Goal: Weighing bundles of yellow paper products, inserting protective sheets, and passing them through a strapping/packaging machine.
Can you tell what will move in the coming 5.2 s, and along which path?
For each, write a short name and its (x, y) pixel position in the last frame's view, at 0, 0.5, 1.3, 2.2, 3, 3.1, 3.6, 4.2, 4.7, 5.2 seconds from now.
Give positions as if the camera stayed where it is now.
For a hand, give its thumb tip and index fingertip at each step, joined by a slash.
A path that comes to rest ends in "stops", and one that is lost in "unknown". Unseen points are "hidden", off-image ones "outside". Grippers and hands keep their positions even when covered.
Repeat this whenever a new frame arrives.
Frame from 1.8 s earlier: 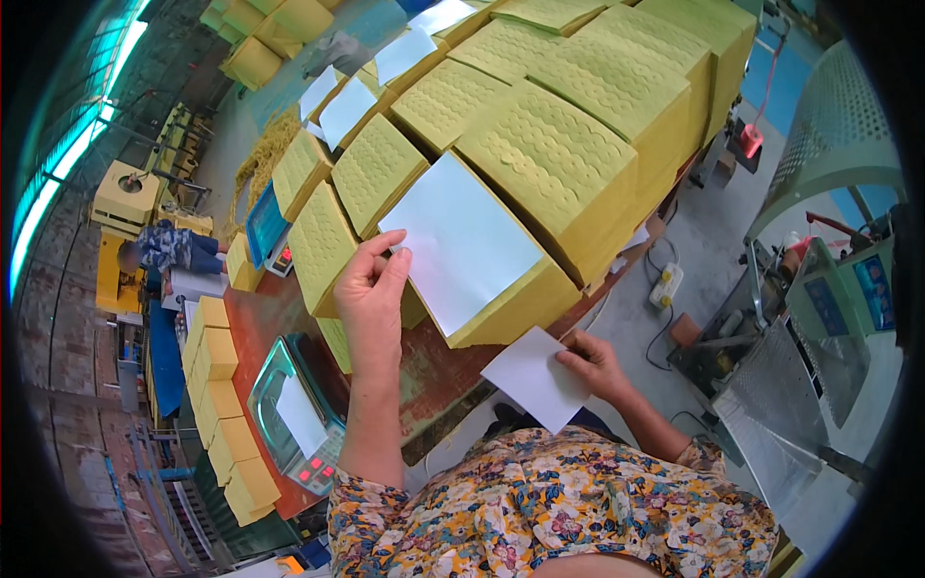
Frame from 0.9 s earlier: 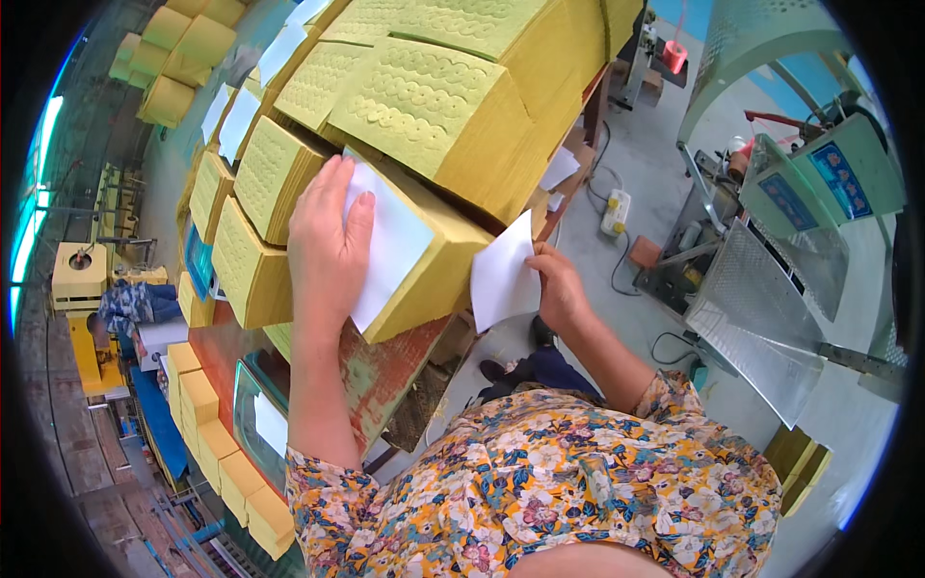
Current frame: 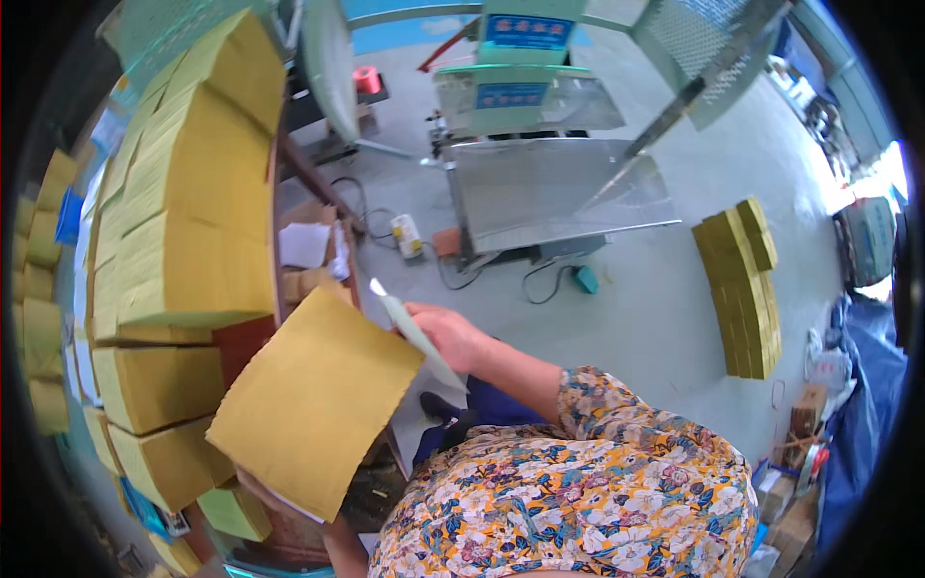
yellow paper stack: (315, 397) (564, 210) (571, 219) (588, 204) (592, 206) (591, 207) (591, 178) (585, 132) (589, 128) (586, 137)
white protective sheet: (419, 340) (642, 211) (620, 206) (642, 197) hidden hidden hidden hidden hidden hidden
left hand: (282, 459)/(241, 449) (519, 225)/(498, 213) (517, 225)/(509, 218) (523, 218)/(514, 214) (520, 221)/(520, 218) (518, 222)/(520, 217) (526, 176)/(534, 172) (534, 119)/(536, 121) (543, 126)/(539, 126) (542, 136)/(540, 137)
right hand: (407, 335)/(396, 333) (633, 203)/(625, 203) (622, 203)/(611, 199) (636, 173)/(618, 176) (638, 175)/(620, 179) (638, 176)/(620, 180) (634, 161)/(619, 163) (633, 130)/(616, 126) (635, 123)/(616, 121) (621, 141)/(610, 140)

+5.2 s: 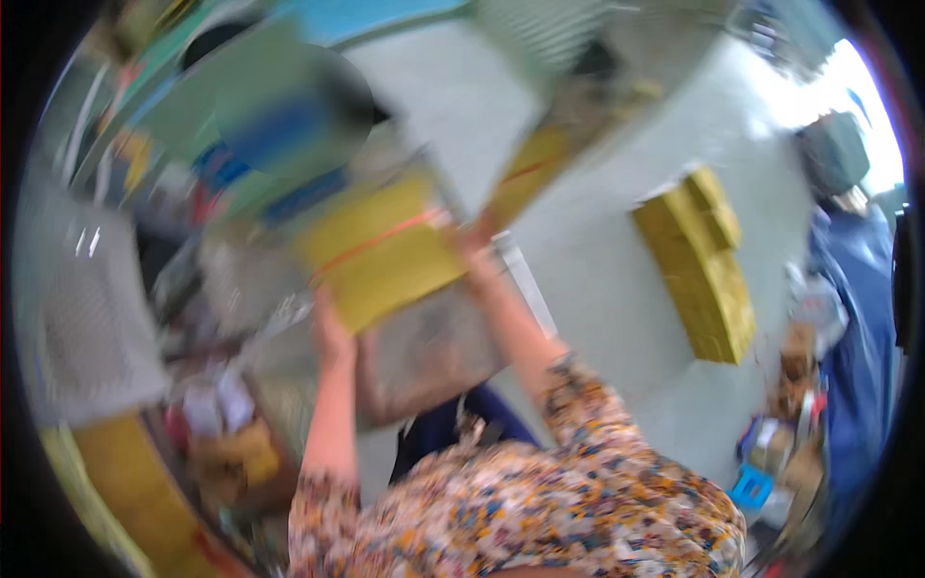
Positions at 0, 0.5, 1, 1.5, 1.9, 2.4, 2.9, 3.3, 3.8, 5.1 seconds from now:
yellow paper stack: (383, 253) (358, 265) (379, 338) (383, 352) (382, 348) (360, 343) (369, 366) (401, 323) (388, 341) (383, 339)
white protective sheet: hidden (402, 219) (429, 278) (430, 283) hidden hidden hidden hidden hidden hidden
left hand: (315, 297)/(324, 281) (284, 307)/(296, 282) (326, 382)/(330, 366) (324, 385)/(321, 378) (322, 379)/(322, 366) (317, 403)/(309, 367) (302, 406)/(285, 371) (306, 379)/(302, 344) (300, 351)/(293, 321) (361, 294)/(359, 288)
right hand: (445, 222)/(438, 213) (416, 233)/(390, 224) (447, 286)/(426, 283) (440, 291)/(437, 290) (437, 279)/(429, 283) (477, 274)/(444, 262) (451, 308)/(460, 236) (332, 387)/(311, 328) (448, 297)/(448, 259) (431, 302)/(433, 263)

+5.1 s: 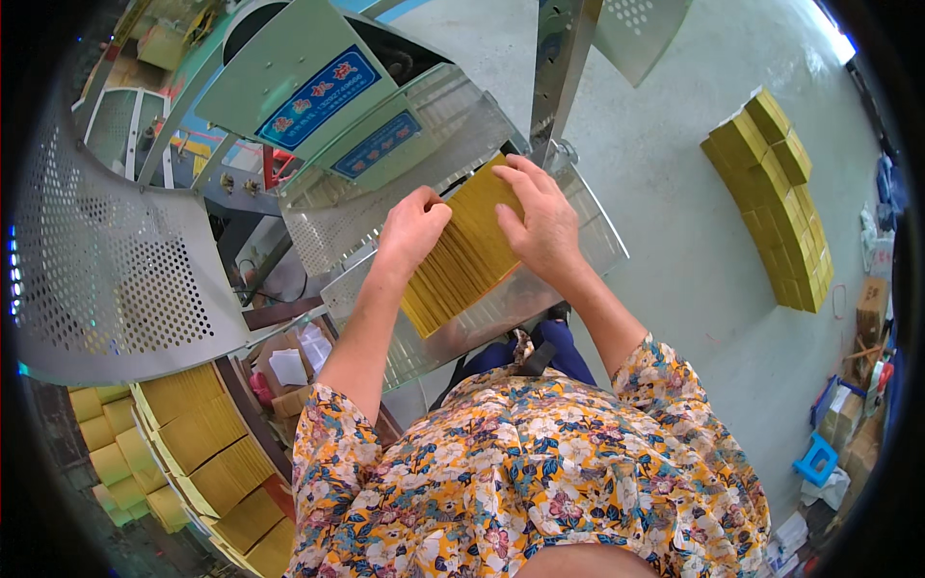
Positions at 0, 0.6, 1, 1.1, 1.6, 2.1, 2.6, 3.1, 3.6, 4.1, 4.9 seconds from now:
yellow paper stack: (460, 249) (445, 255) (475, 263) (510, 275) (761, 312) (817, 264) (833, 229) (822, 206) (809, 200) stops
white protective sheet: hidden hidden hidden hidden hidden (803, 229) (822, 199) (810, 180) hidden hidden (802, 183)
left hand: (438, 211)/(438, 208) (364, 293)/(367, 279) (462, 294)/(464, 279) (445, 296)/(451, 282) (739, 300)/(723, 274) (810, 251)/(799, 219) (829, 217)/(818, 199) (815, 198)/(804, 190) (800, 193)/(792, 181) (800, 193)/(792, 180) (723, 216)/(707, 210)
right hand: (505, 210)/(504, 172) (523, 193)/(511, 187) (540, 223)/(522, 211) (581, 241)/(562, 226) (761, 313)/(743, 308) (811, 290)/(803, 286) (832, 257)/(820, 255) (824, 231)/(814, 232) (812, 226)/(803, 230) (811, 228)/(801, 228) (779, 266)/(774, 271)

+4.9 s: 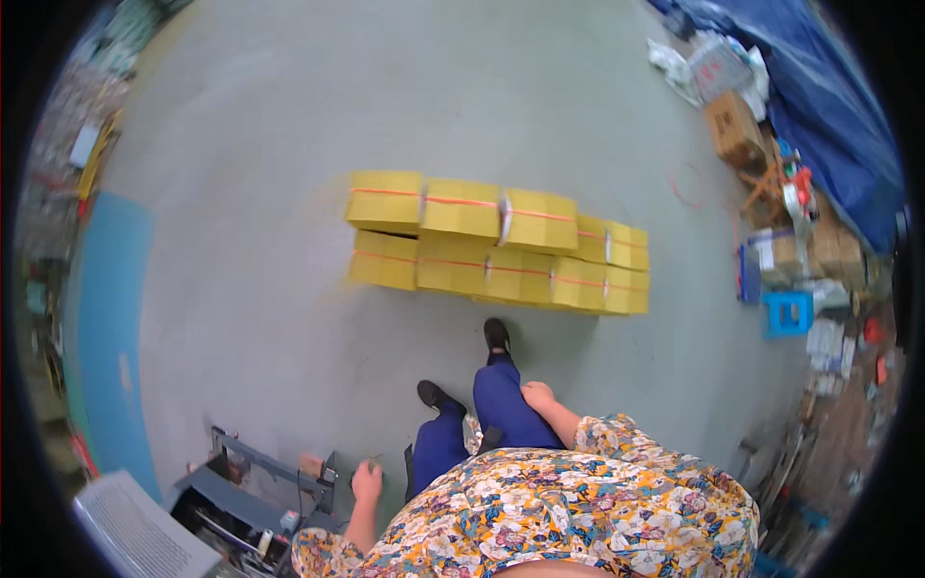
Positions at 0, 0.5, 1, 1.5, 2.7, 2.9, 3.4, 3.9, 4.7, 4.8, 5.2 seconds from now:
left hand: (380, 468)/(369, 463) (502, 533)/(509, 528) (534, 549)/(537, 541) outside outside outside stops
right hand: (520, 388)/(522, 391) (441, 383)/(444, 382) (427, 546)/(430, 539) outside outside outside outside outside outside outside outside

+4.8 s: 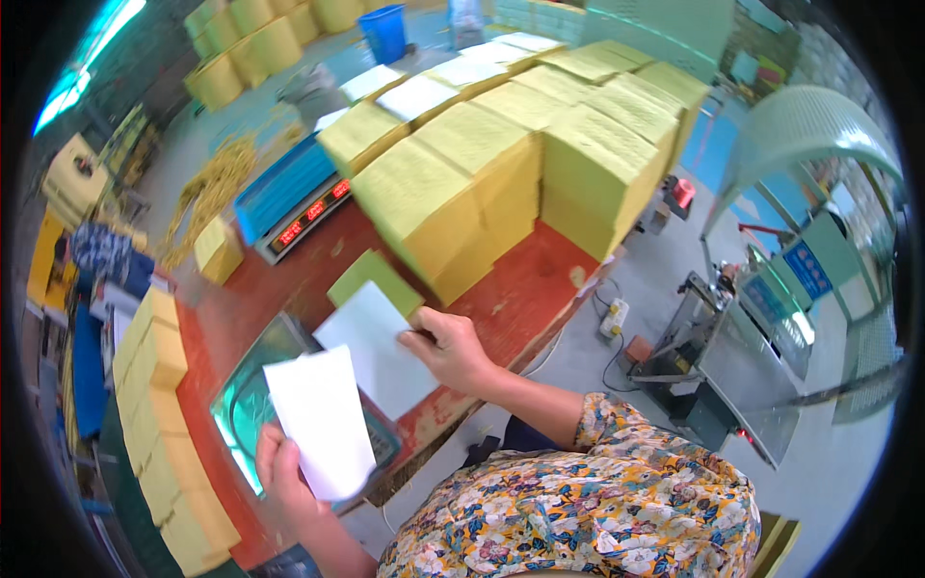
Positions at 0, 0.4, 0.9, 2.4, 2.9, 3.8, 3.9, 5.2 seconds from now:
yellow paper stack: (596, 181) (596, 181) (596, 181) (596, 181) (596, 181) (596, 181) (596, 181) (584, 202)
white protective sheet: (321, 422) (545, 234) (575, 155) (578, 156) (575, 156) (606, 143) (605, 144) (594, 164)
white protective sheet: (379, 347) (559, 314) (606, 283) (602, 295) (602, 297) (604, 296) (604, 296) (608, 249)
left hand: (289, 447)/(298, 450) (485, 228)/(486, 243) (545, 149)/(543, 150) (555, 157)/(554, 165) (554, 158)/(553, 167) (625, 179)/(605, 131) (623, 178)/(604, 131) (592, 145)/(578, 131)
right hand: (400, 339)/(415, 338) (562, 301)/(573, 302) (623, 276)/(626, 276) (614, 285)/(616, 285) (615, 286)/(617, 287) (617, 286)/(620, 287) (616, 286)/(620, 287) (631, 250)/(625, 248)

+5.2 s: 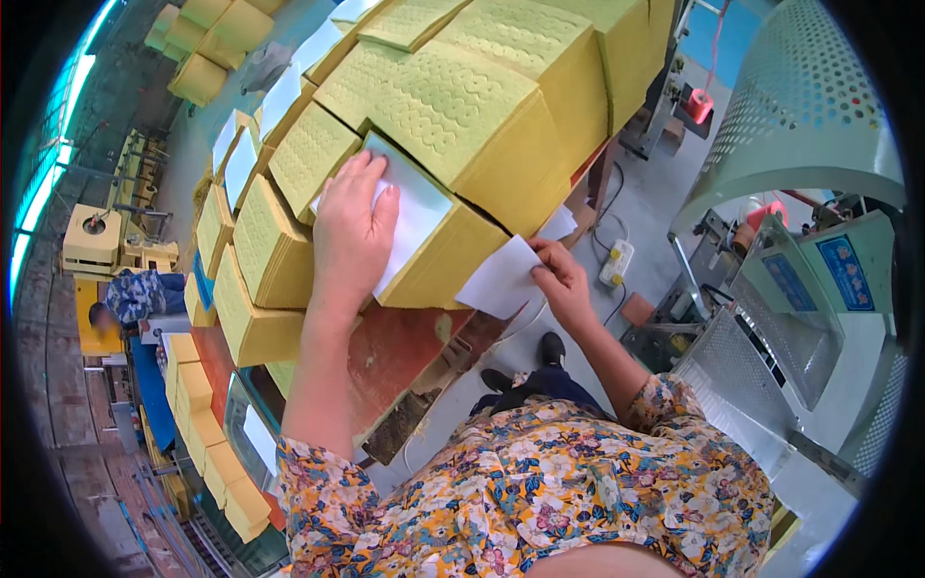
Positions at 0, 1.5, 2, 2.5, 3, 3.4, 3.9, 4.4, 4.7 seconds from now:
yellow paper stack: (431, 246) (666, 422) (726, 419) (729, 423) (736, 429) (740, 431) (732, 425) (778, 403) (781, 402)
white protective sheet: (502, 277) (691, 456) (763, 464) (750, 445) (769, 437) (770, 436) (771, 435) hidden hidden
left hand: (389, 191)/(378, 164) (630, 428)/(641, 375) (670, 378)/(676, 358) (702, 410)/(709, 382) (710, 401)/(713, 379) (710, 397)/(710, 379) (709, 387)/(705, 383) (741, 398)/(747, 380) (751, 393)/(757, 373)
right hand: (537, 275)/(532, 269) (704, 467)/(704, 453) (769, 465)/(766, 450) (752, 445)/(756, 430) (768, 448)/(764, 436) (775, 451)/(772, 436) (758, 449)/(757, 445) (780, 450)/(788, 439) (793, 469)/(801, 461)

